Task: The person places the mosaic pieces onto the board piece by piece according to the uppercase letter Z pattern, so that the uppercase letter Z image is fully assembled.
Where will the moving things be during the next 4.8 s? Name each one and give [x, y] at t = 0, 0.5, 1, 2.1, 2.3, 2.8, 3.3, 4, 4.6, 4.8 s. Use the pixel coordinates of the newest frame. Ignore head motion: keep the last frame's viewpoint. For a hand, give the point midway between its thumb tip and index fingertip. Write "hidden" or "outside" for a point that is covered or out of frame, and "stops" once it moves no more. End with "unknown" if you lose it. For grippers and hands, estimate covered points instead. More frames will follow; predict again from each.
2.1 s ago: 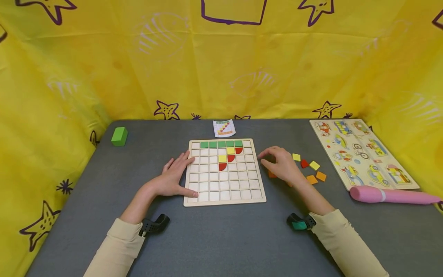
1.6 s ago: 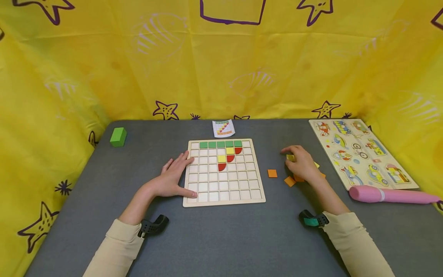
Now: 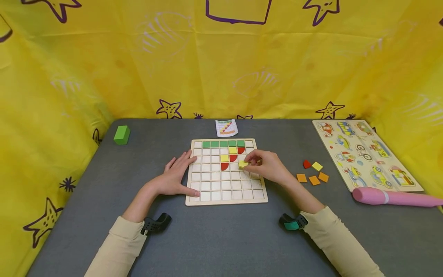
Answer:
yellow square tile: [243, 164] [218, 167] stops
red quarter-circle tile: [307, 164] [307, 164] [307, 164] [304, 165] [295, 164] [282, 163] [279, 164] [270, 163] [238, 169] [228, 172]
right hand: [243, 166] [218, 171] [217, 170] [301, 165] [296, 163] [283, 162] [278, 166] [269, 165] [235, 172] [225, 174]

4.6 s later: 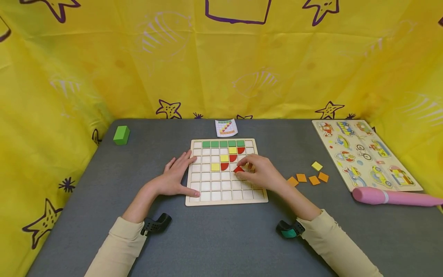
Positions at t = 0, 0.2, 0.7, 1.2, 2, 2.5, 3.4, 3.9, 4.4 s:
red quarter-circle tile: [238, 169] [228, 172] [216, 175] stops
yellow square tile: [317, 166] [317, 166] [317, 166] [317, 166] [317, 166] [303, 164] [280, 161] [274, 161] [247, 166]
right hand: [235, 172] [225, 174] [212, 177] [214, 176] [254, 165] [306, 161] [282, 161] [275, 162] [248, 169]

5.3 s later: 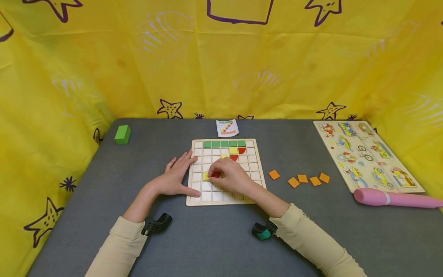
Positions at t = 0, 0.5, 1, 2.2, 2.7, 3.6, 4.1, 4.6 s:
orange square tile: [274, 175] [274, 175] hidden [273, 173] [258, 173] [217, 183] [207, 185] [206, 185]
right hand: [206, 179] [208, 180] [245, 174] [274, 176] [258, 176] [217, 186] [207, 188] [208, 188]

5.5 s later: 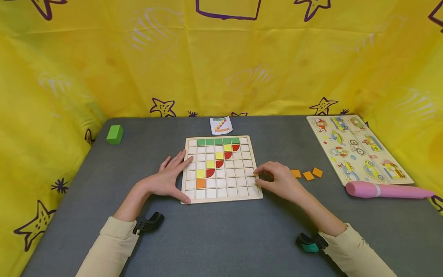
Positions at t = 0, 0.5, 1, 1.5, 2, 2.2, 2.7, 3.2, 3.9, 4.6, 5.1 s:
orange square tile: [287, 178] [287, 178] [272, 176] [269, 173] [245, 174] [232, 178] [213, 183] stops
orange square tile: [296, 173] [296, 173] [296, 173] [296, 173] [296, 173] [296, 173] [296, 173] [296, 173] [296, 173] [296, 173] [282, 171]
right hand: [253, 179] [280, 179] [270, 178] [270, 175] [244, 176] [232, 181] [213, 186] [210, 186] [239, 181] [288, 172] [281, 173]

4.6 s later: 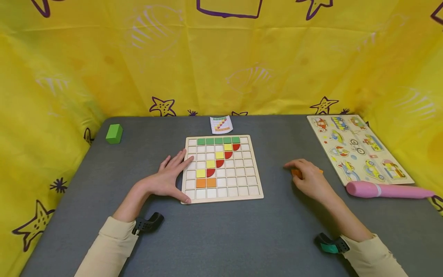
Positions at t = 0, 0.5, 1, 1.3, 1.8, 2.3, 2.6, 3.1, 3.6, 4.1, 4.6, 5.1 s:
orange square tile: [296, 173] [283, 171] [272, 171] [257, 173] [234, 179] [222, 181] stops
orange square tile: [309, 175] [309, 175] [309, 175] [309, 175] [309, 175] [309, 175] [309, 175] [309, 175] [309, 175] [307, 175] [305, 174] [293, 176]
right hand: [288, 172] [281, 173] [272, 172] [256, 173] [233, 181] [221, 184] [219, 184] [222, 184] [245, 179] [285, 173] [297, 174] [291, 176]

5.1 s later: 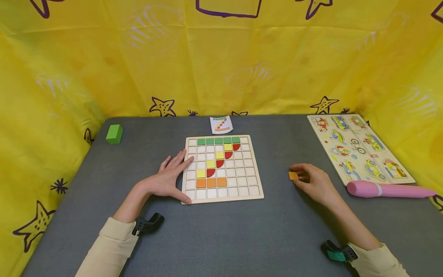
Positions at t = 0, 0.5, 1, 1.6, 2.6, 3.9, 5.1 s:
orange square tile: [293, 175] [286, 176] [266, 176] [241, 179] [232, 181] stops
orange square tile: [318, 171] [318, 171] [318, 171] [318, 171] [318, 171] hidden [284, 170]
right hand: [292, 176] [284, 177] [264, 176] [238, 182] [232, 182] [296, 170] [284, 172]

